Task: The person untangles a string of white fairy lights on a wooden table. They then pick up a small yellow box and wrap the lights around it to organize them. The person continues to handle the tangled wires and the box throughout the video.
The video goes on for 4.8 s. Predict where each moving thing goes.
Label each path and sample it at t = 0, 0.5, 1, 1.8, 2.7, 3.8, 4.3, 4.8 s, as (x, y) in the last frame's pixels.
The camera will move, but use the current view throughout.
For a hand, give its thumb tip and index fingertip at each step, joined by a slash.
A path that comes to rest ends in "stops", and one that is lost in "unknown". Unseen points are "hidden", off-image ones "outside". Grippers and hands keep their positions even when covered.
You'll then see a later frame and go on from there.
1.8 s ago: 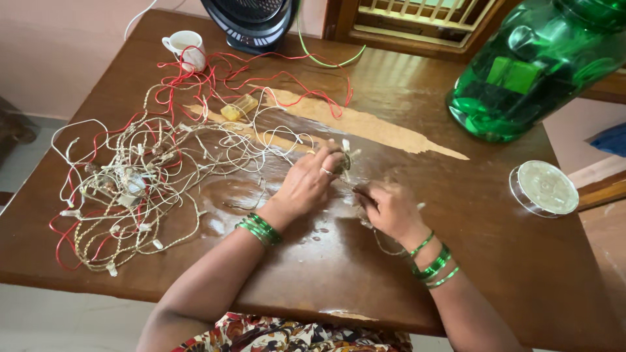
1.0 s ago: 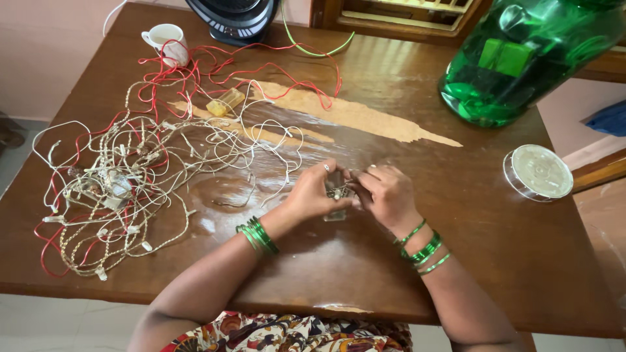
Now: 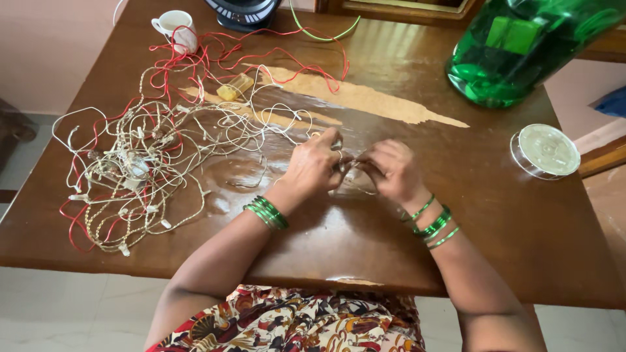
fairy lights wound on a small green box: (341, 161) (346, 160) (347, 164) (229, 100) (339, 161) (361, 156) (378, 155) (354, 138)
left hand: (342, 166)/(347, 160) (343, 163)/(350, 158) (343, 170)/(359, 161) (243, 101)/(239, 99) (339, 161)/(333, 153) (346, 149)/(348, 129) (360, 165)/(365, 130) (342, 149)/(350, 123)
right hand: (359, 165)/(364, 157) (411, 127)/(415, 129) (363, 175)/(364, 171) (488, 143)/(493, 138) (353, 166)/(357, 150) (364, 167)/(359, 156) (362, 161)/(361, 159) (352, 172)/(348, 180)

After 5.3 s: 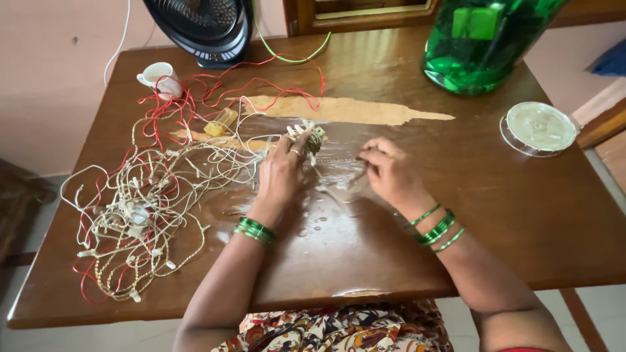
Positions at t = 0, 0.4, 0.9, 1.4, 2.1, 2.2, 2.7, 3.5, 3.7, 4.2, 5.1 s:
fairy lights wound on a small green box: (309, 140) (349, 201) (320, 144) (330, 158) (346, 172) (334, 156) (317, 157) (332, 153) (331, 158) (334, 167) (336, 171)
left hand: (304, 162)/(309, 131) (332, 200)/(350, 178) (312, 159)/(310, 135) (313, 168)/(328, 148) (324, 173)/(322, 159) (314, 162)/(309, 149) (311, 164)/(310, 151) (317, 159)/(314, 146) (319, 160)/(318, 147) (321, 162)/(325, 150) (326, 158)/(330, 161)
right hand: (371, 163)/(361, 157) (387, 147)/(370, 142) (343, 189)/(334, 183) (370, 168)/(356, 160) (359, 167)/(354, 162) (352, 173)/(344, 167) (353, 184)/(347, 178) (344, 182)/(340, 177) (345, 183)/(345, 179) (345, 179)/(344, 175) (360, 159)/(359, 153)

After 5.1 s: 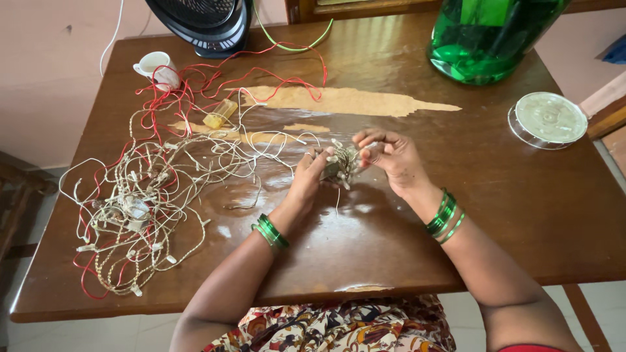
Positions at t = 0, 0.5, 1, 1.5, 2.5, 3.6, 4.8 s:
left hand: (330, 150)/(334, 153) (326, 149)/(325, 151) (327, 148)/(323, 149) (339, 154)/(319, 151) (330, 148)/(330, 156) (313, 140)/(322, 142) (352, 190)/(339, 156)
right hand: (365, 152)/(365, 146) (353, 163)/(353, 160) (348, 157)/(349, 150) (347, 164)/(353, 161) (352, 168)/(341, 164) (355, 158)/(350, 156) (356, 157)/(351, 154)

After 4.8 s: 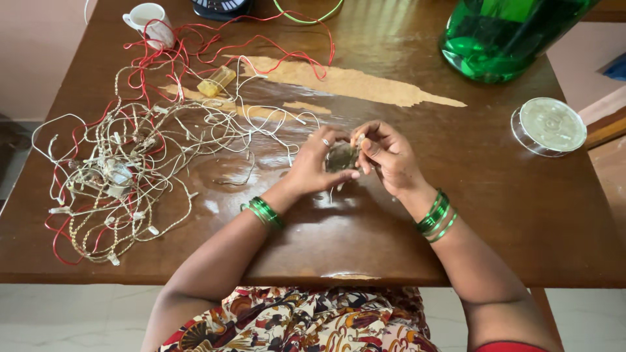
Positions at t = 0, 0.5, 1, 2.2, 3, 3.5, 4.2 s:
fairy lights wound on a small green box: (341, 156) (335, 159) (321, 139) outside hidden hidden hidden
left hand: (356, 175)/(347, 139) (347, 164)/(342, 150) (338, 144)/(327, 133) (370, 196)/(369, 162) (367, 189)/(368, 161) (369, 181)/(372, 159) (226, 109)/(181, 83)
right hand: (366, 141)/(361, 138) (376, 133)/(369, 130) (373, 126)/(370, 127) outside outside (470, 20)/outside (345, 167)/(344, 140)

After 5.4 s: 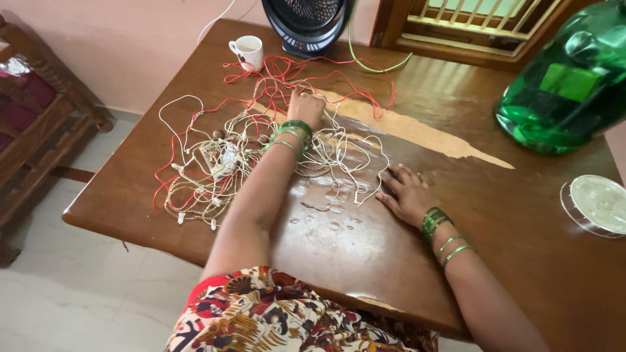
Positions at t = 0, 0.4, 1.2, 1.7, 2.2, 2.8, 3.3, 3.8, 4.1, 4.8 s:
small yellow box: (306, 92) (331, 58) (429, 168) (447, 172) (462, 176) (472, 167) (481, 175) (481, 175) (475, 178) (417, 169)
tangled white fairy lights: (230, 156) (244, 166) (233, 160) (272, 166) (263, 168) (279, 164) (261, 140) (259, 138) (254, 141) (254, 136)
left hand: (320, 117)/(319, 109) (311, 78)/(343, 56) (381, 199)/(393, 171) (283, 118)/(290, 109) (335, 151)/(345, 138) (332, 154)/(344, 141) (276, 126)/(282, 113) (383, 207)/(399, 177) (353, 190)/(362, 180) (388, 191)/(393, 154)
right hand: (379, 197)/(382, 176) (380, 197)/(383, 174) (411, 180)/(428, 158) (581, 155)/(602, 156) (458, 178)/(466, 148) (497, 164)/(494, 168) unknown

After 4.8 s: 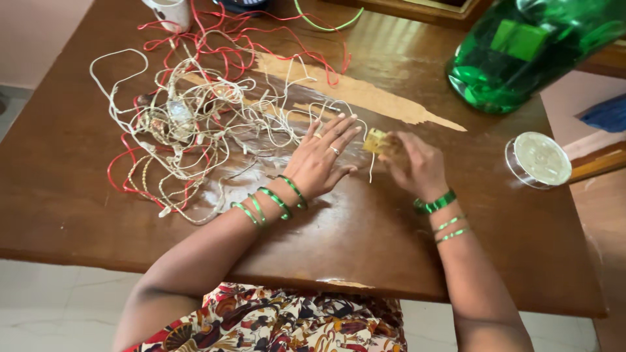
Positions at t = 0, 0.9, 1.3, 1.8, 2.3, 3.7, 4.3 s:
small yellow box: (381, 143) (359, 184) (368, 151) (362, 195) (363, 159) (366, 184) (355, 162)
left hand: (354, 170)/(358, 130) (339, 168)/(341, 163) (342, 189)/(337, 185) (339, 173)/(348, 169) (340, 176)/(348, 169) (339, 167)/(339, 162) (335, 185)/(325, 186)
right hand: (383, 155)/(393, 134) (363, 196)/(363, 168) (367, 160)/(381, 142) (371, 201)/(365, 175) (368, 172)/(370, 150) (375, 197)/(370, 169) (354, 173)/(366, 153)

